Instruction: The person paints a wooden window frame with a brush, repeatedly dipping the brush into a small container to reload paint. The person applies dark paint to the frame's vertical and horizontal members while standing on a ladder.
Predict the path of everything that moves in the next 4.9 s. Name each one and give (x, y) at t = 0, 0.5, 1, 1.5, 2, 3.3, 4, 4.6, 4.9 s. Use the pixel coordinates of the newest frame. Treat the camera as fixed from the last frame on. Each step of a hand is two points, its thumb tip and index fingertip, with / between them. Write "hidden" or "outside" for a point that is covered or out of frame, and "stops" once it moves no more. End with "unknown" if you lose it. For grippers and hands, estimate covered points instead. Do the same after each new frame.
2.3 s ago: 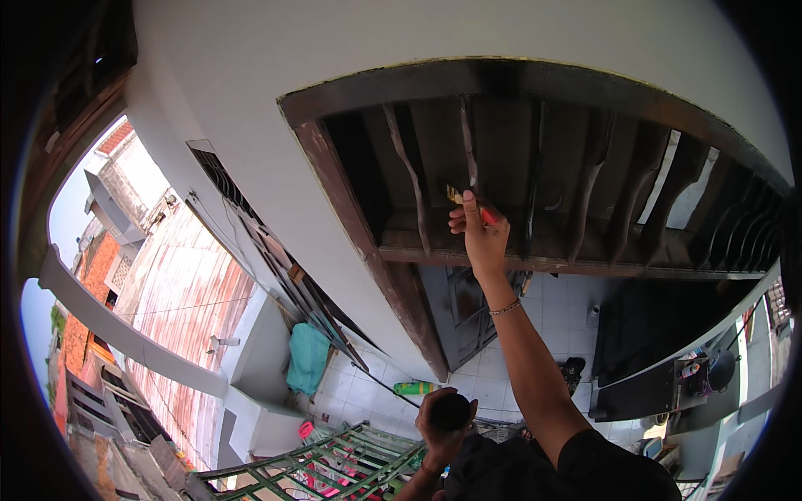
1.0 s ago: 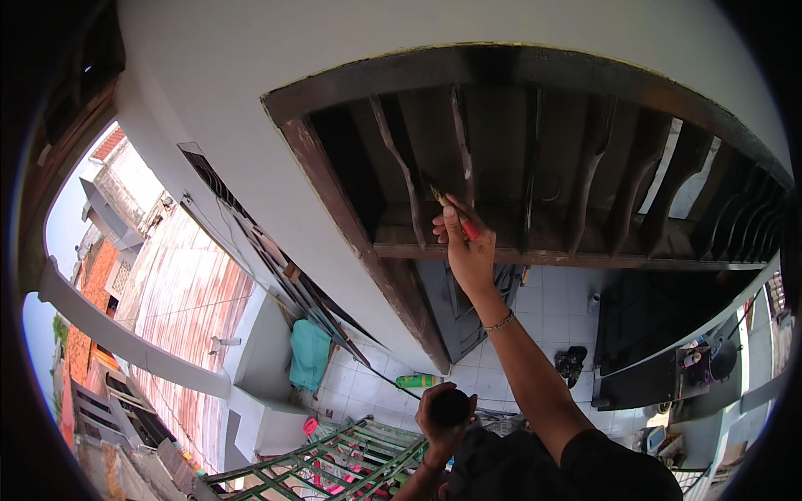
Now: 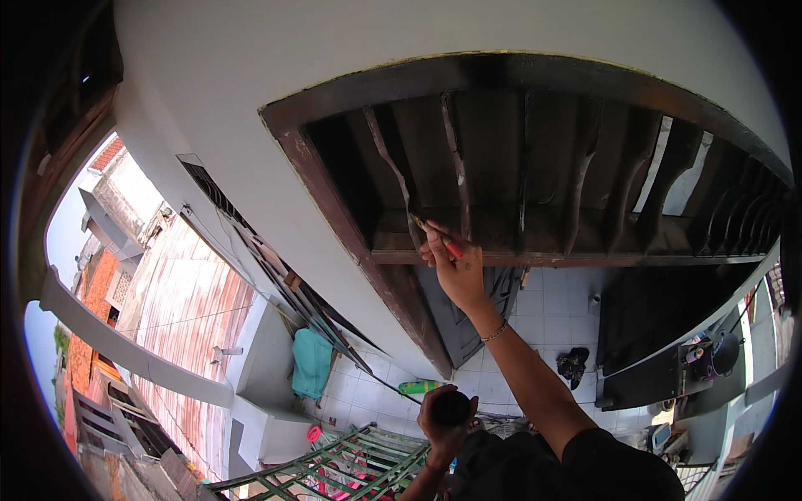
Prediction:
paintbrush with red-tipped handle: (434, 234) (458, 229) (458, 222) (442, 221) (462, 229) (456, 207) (447, 217) (445, 222) (446, 228)
right hand: (437, 229)/(430, 223) (461, 225)/(455, 222) (451, 212)/(450, 216) (436, 214)/(437, 214) (466, 217)/(458, 217) (449, 191)/(443, 213) (440, 200)/(439, 218) (441, 210)/(437, 225) (438, 219)/(434, 221)

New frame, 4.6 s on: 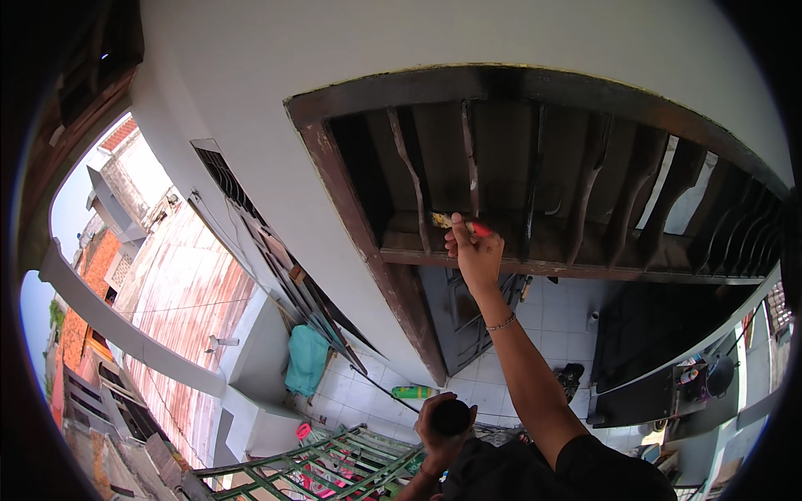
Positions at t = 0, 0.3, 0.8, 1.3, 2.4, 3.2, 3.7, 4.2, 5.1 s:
paintbrush with red-tipped handle: (456, 224) (457, 230) (452, 231) (464, 220) (461, 215) (459, 251) (461, 237) (459, 249) (462, 234)
right hand: (453, 213)/(448, 227) (450, 221)/(446, 223) (446, 226)/(446, 226) (446, 222)/(448, 218) (450, 210)/(446, 218) (457, 243)/(451, 245) (454, 238)/(451, 238) (453, 244)/(452, 241) (456, 225)/(454, 227)

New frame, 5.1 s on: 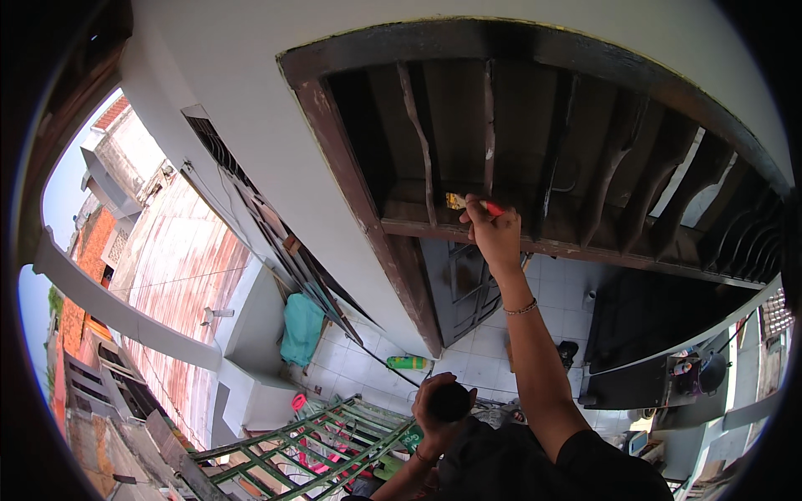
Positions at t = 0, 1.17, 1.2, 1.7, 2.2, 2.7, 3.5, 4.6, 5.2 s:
paintbrush with red-tipped handle: (470, 205) (487, 239) (488, 240) (495, 237) (467, 209) (468, 214) (468, 219) (473, 210) (475, 207)
right hand: (464, 196)/(461, 197) (490, 226)/(485, 227) (487, 228)/(484, 229) (490, 231)/(490, 240) (463, 205)/(467, 203) (462, 202)/(461, 202) (466, 207)/(466, 217) (468, 193)/(464, 202) (468, 191)/(462, 204)

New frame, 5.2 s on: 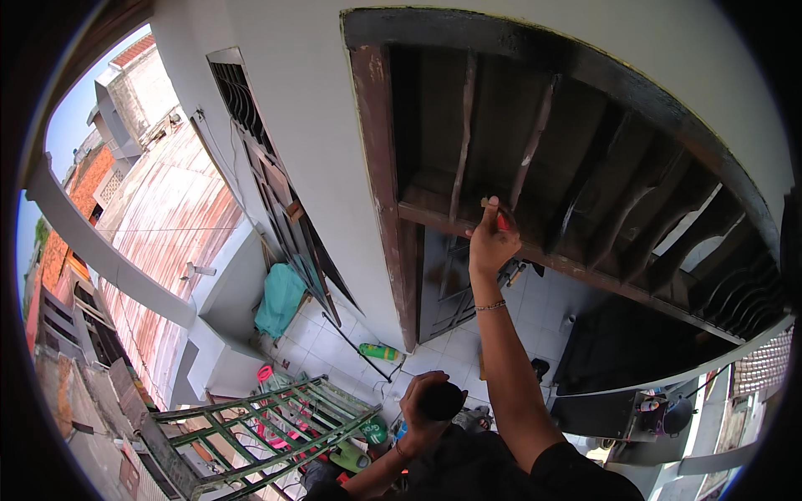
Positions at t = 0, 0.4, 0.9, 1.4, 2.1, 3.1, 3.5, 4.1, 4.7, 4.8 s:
paintbrush with red-tipped handle: (494, 212) (479, 213) (495, 216) (483, 225) (483, 221) (492, 255) (486, 234) (481, 252) (475, 246) (487, 242)
right hand: (491, 195)/(480, 206) (478, 197)/(470, 209) (500, 201)/(489, 206) (493, 211)/(482, 215) (488, 204)/(478, 211) (497, 260)/(496, 254) (477, 239)/(481, 230) (477, 255)/(479, 246) (473, 243)/(471, 239) (482, 244)/(482, 239)

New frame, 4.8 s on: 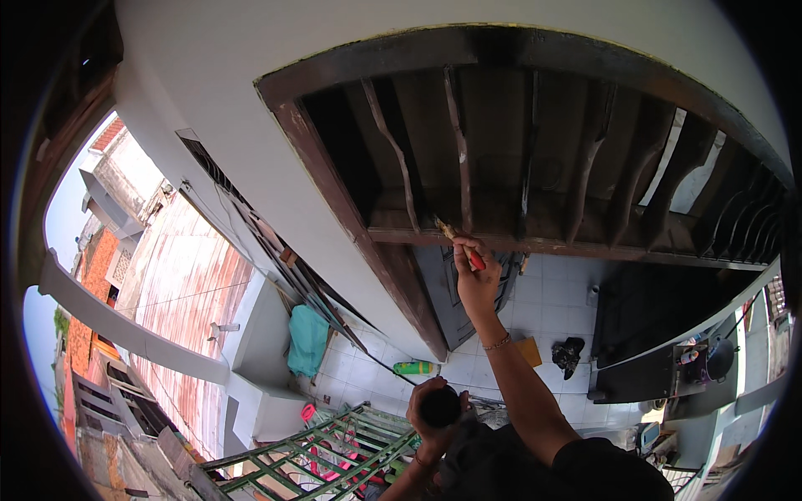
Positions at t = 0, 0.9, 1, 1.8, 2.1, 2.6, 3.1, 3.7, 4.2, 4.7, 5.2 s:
paintbrush with red-tipped handle: (457, 243) (449, 250) (460, 237) (457, 231) (453, 231) (438, 238) (450, 242) (446, 225) (435, 286) (594, 358) (617, 327)
small cup of dark paint: (439, 406) (441, 411) (438, 409) (439, 410) (441, 409) (441, 408) (435, 408) (437, 400) (444, 399) (520, 380) (557, 374)
left hand: (466, 396)/(441, 384) (465, 399)/(440, 387) (464, 398)/(439, 387) (465, 398)/(439, 387) (465, 398)/(439, 386) (466, 395)/(438, 385) (460, 396)/(434, 386) (463, 391)/(437, 380) (469, 388)/(442, 378) (543, 375)/(522, 364) (578, 369)/(557, 358)
right hand: (453, 246)/(452, 241) (451, 250)/(449, 247) (454, 240)/(454, 237) (449, 233)/(449, 230) (445, 230)/(446, 225) (433, 242)/(433, 235) (442, 249)/(441, 241) (438, 229)/(439, 223) (435, 296)/(434, 289) (616, 359)/(613, 357) (636, 336)/(629, 328)

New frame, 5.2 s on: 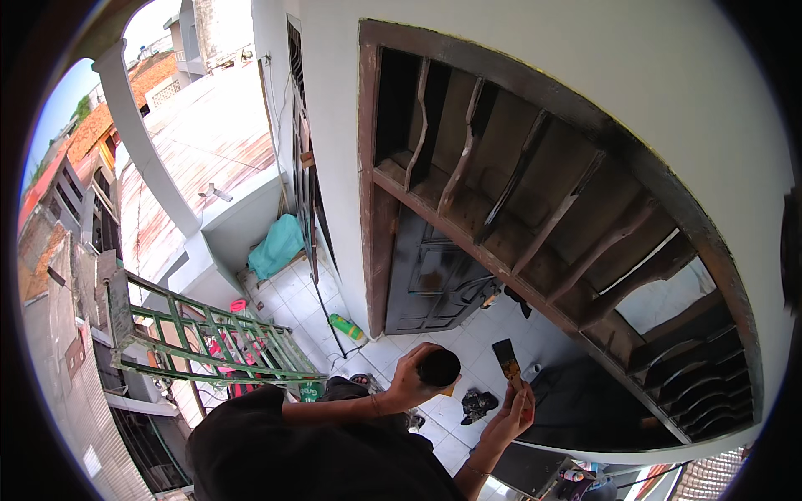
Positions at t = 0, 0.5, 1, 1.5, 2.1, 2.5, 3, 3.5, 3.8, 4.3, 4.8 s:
paintbrush with red-tipped handle: (514, 373) (438, 206) (421, 211) (430, 212) (426, 212) (407, 220) (491, 355) (497, 391) (515, 396) (500, 442) outside
small cup of dark paint: (437, 368) (337, 360) (332, 363) (327, 366) (332, 365) (343, 363) (401, 361) (444, 371) (447, 374) (443, 385) (429, 386)
left hand: (457, 379)/(446, 354) (363, 361)/(340, 347) unknown
right hand: (525, 392)/(524, 383) (434, 205)/(437, 199) (418, 212)/(421, 206) (424, 212)/(425, 206) (425, 213)/(426, 208) (406, 222)/(407, 218) (512, 356)/(510, 355) (497, 391)/(514, 384) (519, 404)/(536, 398) (488, 462)/(505, 457) outside

